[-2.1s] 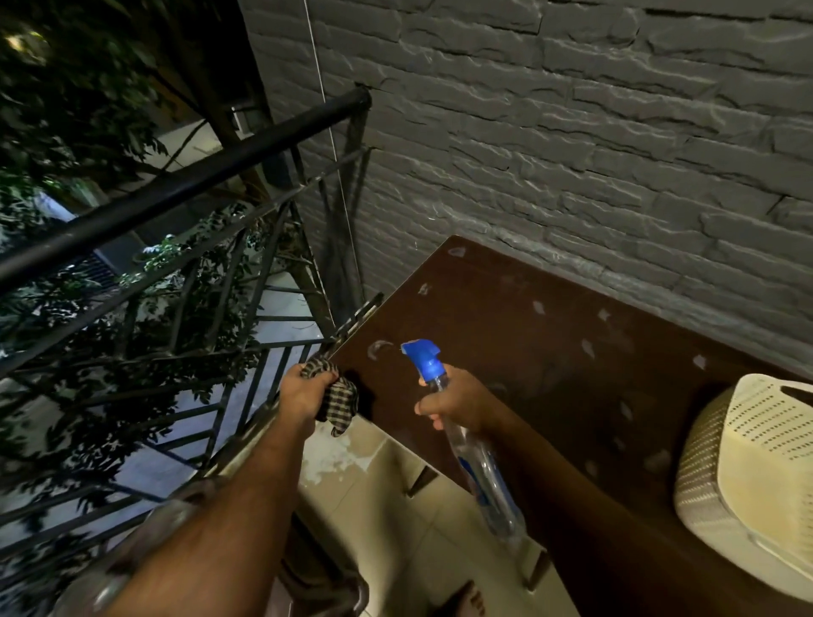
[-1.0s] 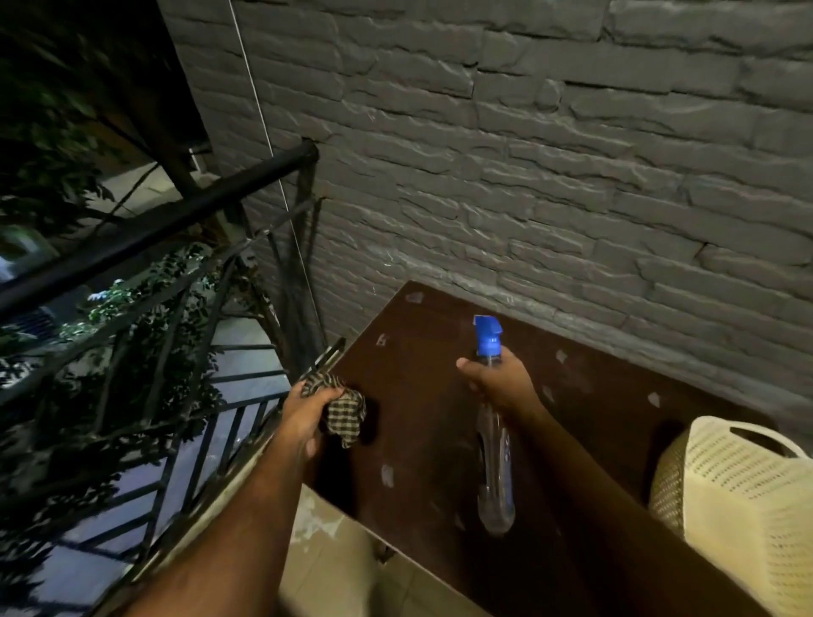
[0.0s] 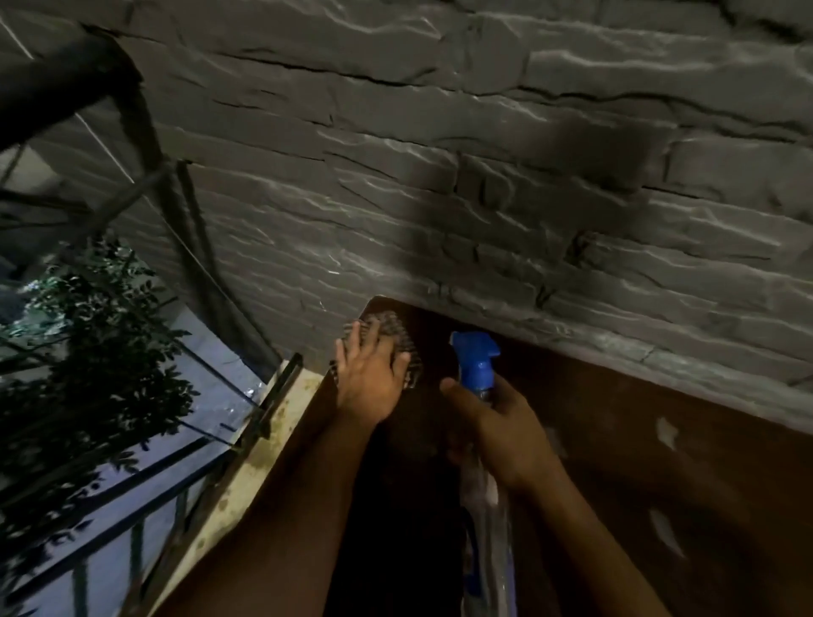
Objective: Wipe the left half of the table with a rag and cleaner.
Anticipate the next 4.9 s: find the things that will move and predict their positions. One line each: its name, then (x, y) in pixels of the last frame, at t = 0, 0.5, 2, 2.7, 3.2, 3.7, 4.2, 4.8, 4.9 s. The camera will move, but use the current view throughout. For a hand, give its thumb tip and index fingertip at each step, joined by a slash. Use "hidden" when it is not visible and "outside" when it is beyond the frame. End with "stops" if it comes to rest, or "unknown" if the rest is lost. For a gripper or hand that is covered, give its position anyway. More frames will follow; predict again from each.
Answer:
checkered rag: (385, 343) (363, 355) (379, 358) (392, 370) (372, 353) (390, 448) (351, 391) (331, 450) (352, 460)
clear spray bottle with blue nozzle: (484, 490) (491, 427) (494, 499) (484, 485) (472, 502) (454, 530) (461, 551) outside outside
left hand: (404, 349)/(387, 326) (364, 360)/(348, 334) (388, 355)/(377, 322) (408, 399)/(409, 360) (399, 380)/(392, 341) (395, 486)/(405, 435) (378, 417)/(378, 374) (361, 467)/(361, 420) (381, 485)/(379, 434)
right hand: (438, 380)/(446, 389) (436, 341)/(452, 345) (444, 390)/(455, 388) (442, 400)/(449, 400) (430, 411)/(438, 406) (413, 419)/(422, 415) (414, 437)/(424, 431) (422, 525)/(432, 503) (426, 539)/(434, 512)

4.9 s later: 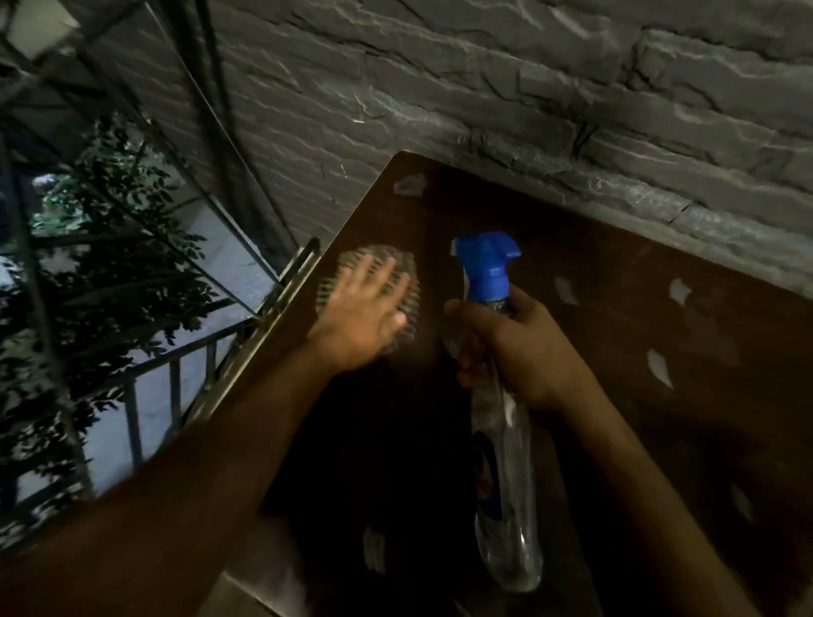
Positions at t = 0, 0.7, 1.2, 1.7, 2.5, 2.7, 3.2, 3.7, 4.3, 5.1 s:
checkered rag: (373, 290) (355, 373) (303, 346) (317, 399) (307, 368) (299, 379) (267, 415) (252, 442) (218, 463) (235, 457)
clear spray bottle with blue nozzle: (499, 413) (519, 504) (476, 549) (424, 593) outside (357, 609) outside outside outside outside
left hand: (399, 313)/(400, 271) (367, 400)/(372, 351) (335, 366)/(333, 320) (322, 407)/(331, 362) (334, 381)/(320, 323) (337, 404)/(341, 351) (304, 424)/(314, 373) (293, 468)/(307, 413) (259, 467)/(266, 413) (268, 452)/(271, 394)
right hand: (447, 305)/(455, 293) (443, 388)/(451, 371) (396, 437)/(402, 421) (343, 474)/(354, 463) (309, 496)/(320, 470) (301, 489)/(313, 471) (281, 515)/(296, 497) (245, 555)/(253, 534) (227, 565)/(233, 541) (289, 542)/(296, 524)

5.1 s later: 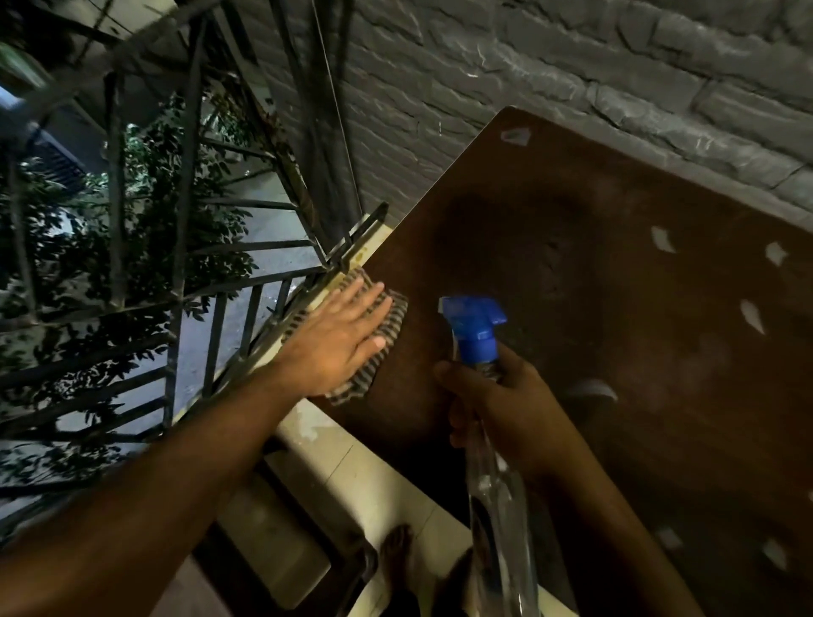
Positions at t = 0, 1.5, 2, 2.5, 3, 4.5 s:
checkered rag: (356, 333) (451, 345) (483, 218) (504, 171) (508, 174) (643, 204)
clear spray bottle with blue nozzle: (495, 473) (681, 442) (704, 317) (721, 249) (727, 241) (765, 246)
left hand: (388, 331)/(389, 288) (484, 348)/(476, 306) (517, 199)/(501, 173) (536, 154)/(522, 135) (540, 161)/(528, 138) (687, 193)/(659, 168)
right hand: (440, 370)/(446, 357) (622, 334)/(620, 333) (661, 233)/(659, 235) (695, 176)/(694, 188) (708, 154)/(708, 170) (741, 182)/(734, 188)

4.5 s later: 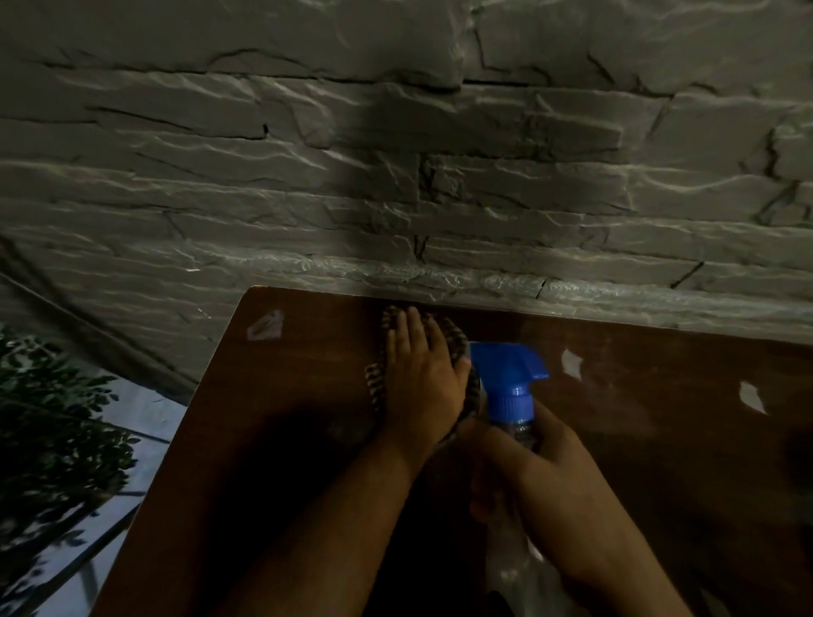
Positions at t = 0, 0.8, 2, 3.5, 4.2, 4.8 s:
checkered rag: (423, 369) (351, 357) (403, 494) (380, 612) (278, 594) outside
clear spray bottle with blue nozzle: (521, 534) (521, 573) outside outside hidden hidden
left hand: (455, 352)/(425, 315) (380, 332)/(350, 309) (430, 523)/(448, 463) (404, 616)/(397, 529) (324, 576)/(315, 511) outside
right hand: (461, 433)/(465, 421) (458, 451)/(463, 441) (476, 548)/(478, 523) outside unknown

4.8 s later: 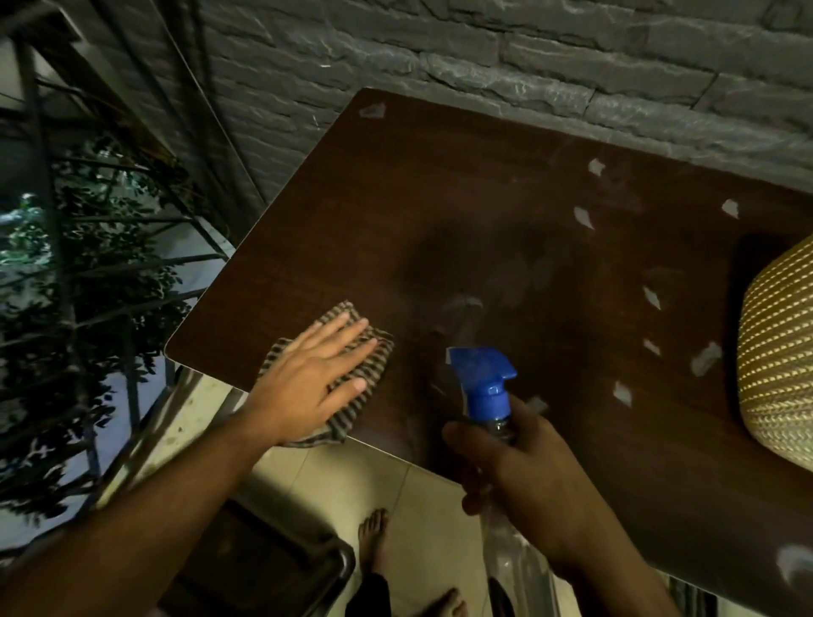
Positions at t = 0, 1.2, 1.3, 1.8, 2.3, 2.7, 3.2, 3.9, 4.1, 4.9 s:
checkered rag: (330, 373) (350, 362) (346, 312) (358, 377) (421, 367) (416, 295) (402, 337) (403, 259) (468, 255) (444, 278)
clear spray bottle with blue nozzle: (508, 528) (541, 513) (546, 514) (567, 501) (572, 491) (598, 510) (634, 528) (570, 432) (563, 387) (665, 300)
left hand: (363, 379)/(373, 335) (386, 359)/(388, 314) (391, 295)/(384, 260) (392, 377)/(396, 332) (454, 383)/(460, 342) (462, 288)/(453, 255) (446, 321)/(436, 285) (447, 241)/(435, 215) (504, 263)/(498, 233) (478, 276)/(465, 253)
right hand: (445, 437)/(454, 419) (482, 414)/(484, 401) (487, 413)/(491, 400) (509, 410)/(512, 394) (520, 395)/(523, 381) (547, 411)/(544, 398) (577, 422)/(576, 406) (523, 341)/(526, 330) (523, 309)/(528, 300) (612, 242)/(612, 237)

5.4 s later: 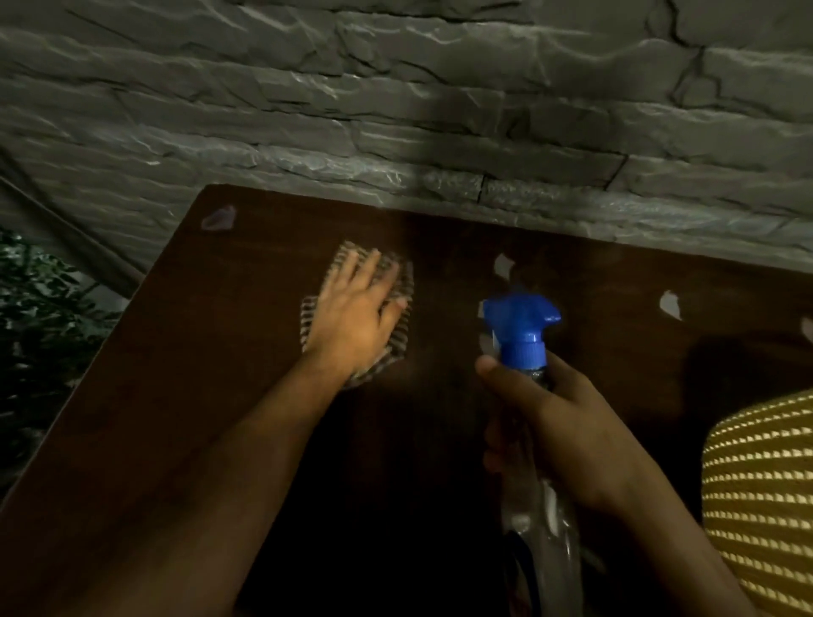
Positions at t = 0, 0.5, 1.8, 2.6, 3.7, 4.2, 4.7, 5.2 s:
checkered rag: (361, 312) (328, 260) (472, 280) (398, 332) (372, 331) (341, 389) (310, 485) (316, 544)
clear spray bottle with blue nozzle: (535, 477) (521, 391) (584, 433) (595, 446) (586, 546) outside outside outside
left hand: (399, 296)/(390, 262) (365, 233)/(346, 211) (511, 267)/(500, 244) (434, 321)/(434, 290) (414, 326)/(421, 294) (382, 378)/(379, 338) (361, 475)/(368, 418) (364, 556)/(383, 489)
right hand: (476, 360)/(479, 358) (468, 273)/(476, 286) (538, 349)/(548, 337) (547, 358)/(553, 349) (532, 421)/(535, 408) (530, 551)/(534, 524) outside outside

